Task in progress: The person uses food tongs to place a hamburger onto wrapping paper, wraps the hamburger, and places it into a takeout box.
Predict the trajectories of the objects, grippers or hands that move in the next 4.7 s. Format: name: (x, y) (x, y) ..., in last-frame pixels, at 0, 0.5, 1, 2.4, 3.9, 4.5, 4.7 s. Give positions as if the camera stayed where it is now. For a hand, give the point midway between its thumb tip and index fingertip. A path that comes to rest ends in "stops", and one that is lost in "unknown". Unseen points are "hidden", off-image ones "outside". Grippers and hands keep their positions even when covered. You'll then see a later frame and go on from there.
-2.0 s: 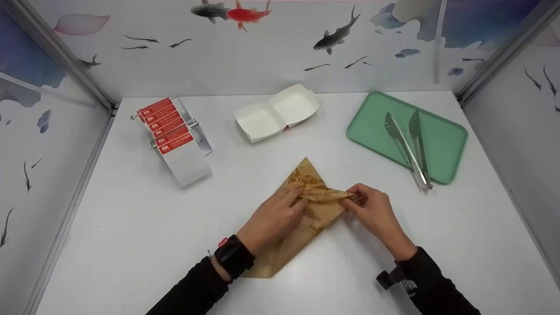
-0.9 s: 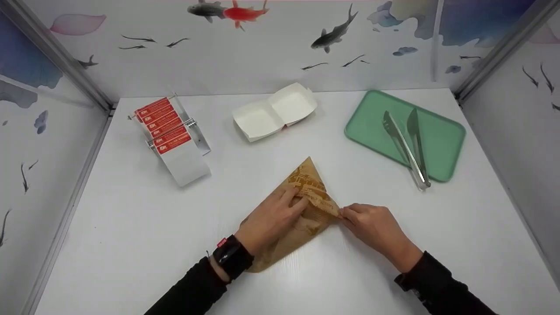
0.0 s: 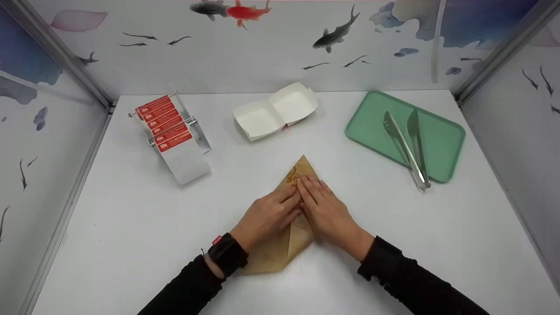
left hand: (305, 203) (293, 164) (298, 168) (296, 166) (309, 196) stops
right hand: (304, 194) (302, 196) (302, 199) (301, 206) (307, 210) (335, 210) (343, 212)

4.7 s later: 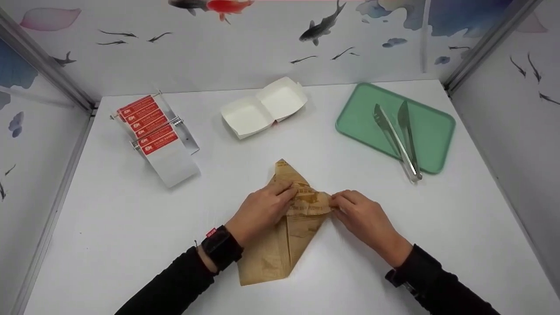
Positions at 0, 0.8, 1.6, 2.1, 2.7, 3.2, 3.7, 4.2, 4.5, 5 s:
hamburger in brown wrapping paper: (290, 214) (289, 212) (290, 212) (284, 212) (282, 209) (279, 205) (273, 204) (274, 200) (276, 200) (284, 194)
left hand: (298, 195) (292, 197) (293, 199) (295, 199) (295, 195) (290, 188) (238, 199) (231, 223) (232, 217) (260, 190)
right hand: (335, 208) (339, 204) (333, 224) (296, 195) (295, 193) (293, 195) (292, 198) (294, 194) stops

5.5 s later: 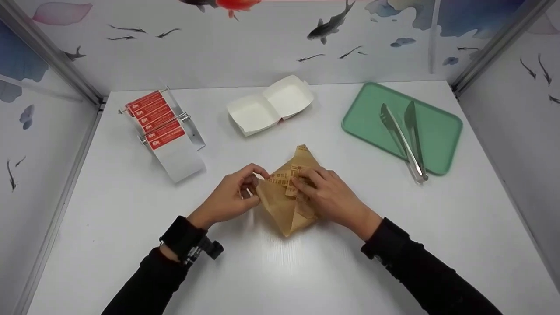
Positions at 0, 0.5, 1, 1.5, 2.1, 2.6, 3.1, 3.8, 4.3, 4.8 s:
hamburger in brown wrapping paper: (294, 191) (294, 192) (300, 191) (303, 191) (306, 189) (307, 183) (309, 181) (309, 179) (305, 178) (304, 178)
left hand: (268, 189) (286, 199) (294, 201) (294, 199) (298, 203) (297, 196) (296, 199) (294, 192) stops
right hand: (302, 188) (308, 189) (311, 194) (311, 198) (329, 218) (330, 210) (340, 204) (331, 178) (316, 178) (318, 177)

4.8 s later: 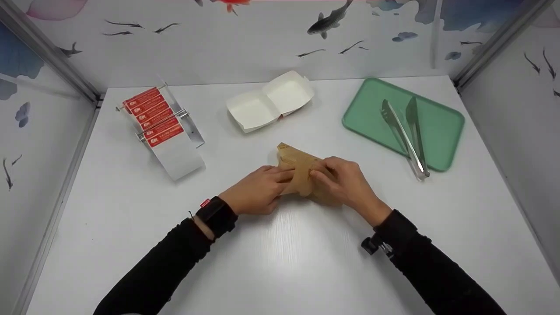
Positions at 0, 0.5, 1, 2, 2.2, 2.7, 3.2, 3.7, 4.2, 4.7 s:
left hand: (292, 191) (291, 185) (286, 190) (271, 187) (275, 187) (277, 172) (305, 172) (308, 176) (305, 176) (306, 180)
right hand: (319, 174) (319, 168) (315, 169) (317, 169) (318, 167) (317, 165) (315, 171) (331, 182) (333, 185) (334, 191)

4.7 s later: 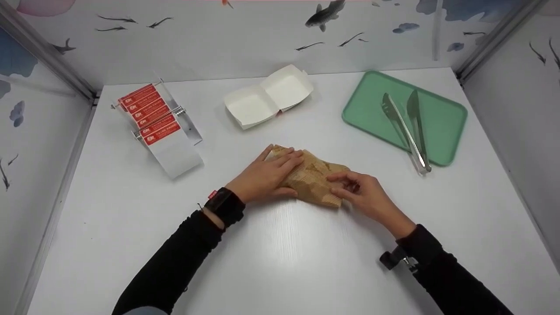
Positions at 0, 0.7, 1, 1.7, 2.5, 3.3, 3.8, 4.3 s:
hamburger in brown wrapping paper: (306, 176) (305, 173) (304, 172) (296, 172) (278, 166) (265, 158) stops
left hand: (305, 176) (306, 177) (302, 170) (300, 174) (284, 176) (268, 177) (263, 177) (263, 175)
right hand: (334, 187) (305, 173) (305, 173) (304, 177) (289, 194) (217, 162) (164, 151) (160, 141)

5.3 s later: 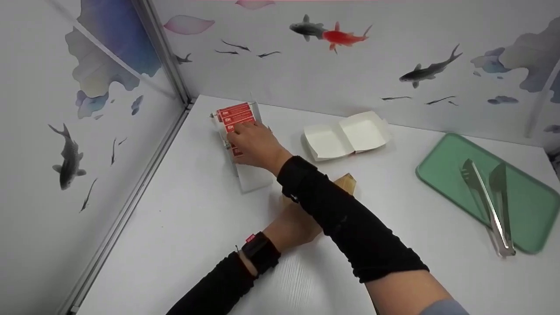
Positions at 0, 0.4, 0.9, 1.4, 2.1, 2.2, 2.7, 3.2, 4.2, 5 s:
hamburger in brown wrapping paper: (333, 192) (332, 192) (331, 194) (317, 199) (316, 200) (316, 201) (315, 203) (323, 202) (326, 194) (325, 195)
red label sticker: (239, 151) (241, 149) (243, 147) (245, 144) (246, 136) (247, 135) (257, 138) (288, 129) (343, 200) (339, 202)
right hand: (238, 151) (237, 147) (238, 149) (242, 152) (249, 143) (252, 141) (270, 143) (306, 136) (361, 211) (347, 217)

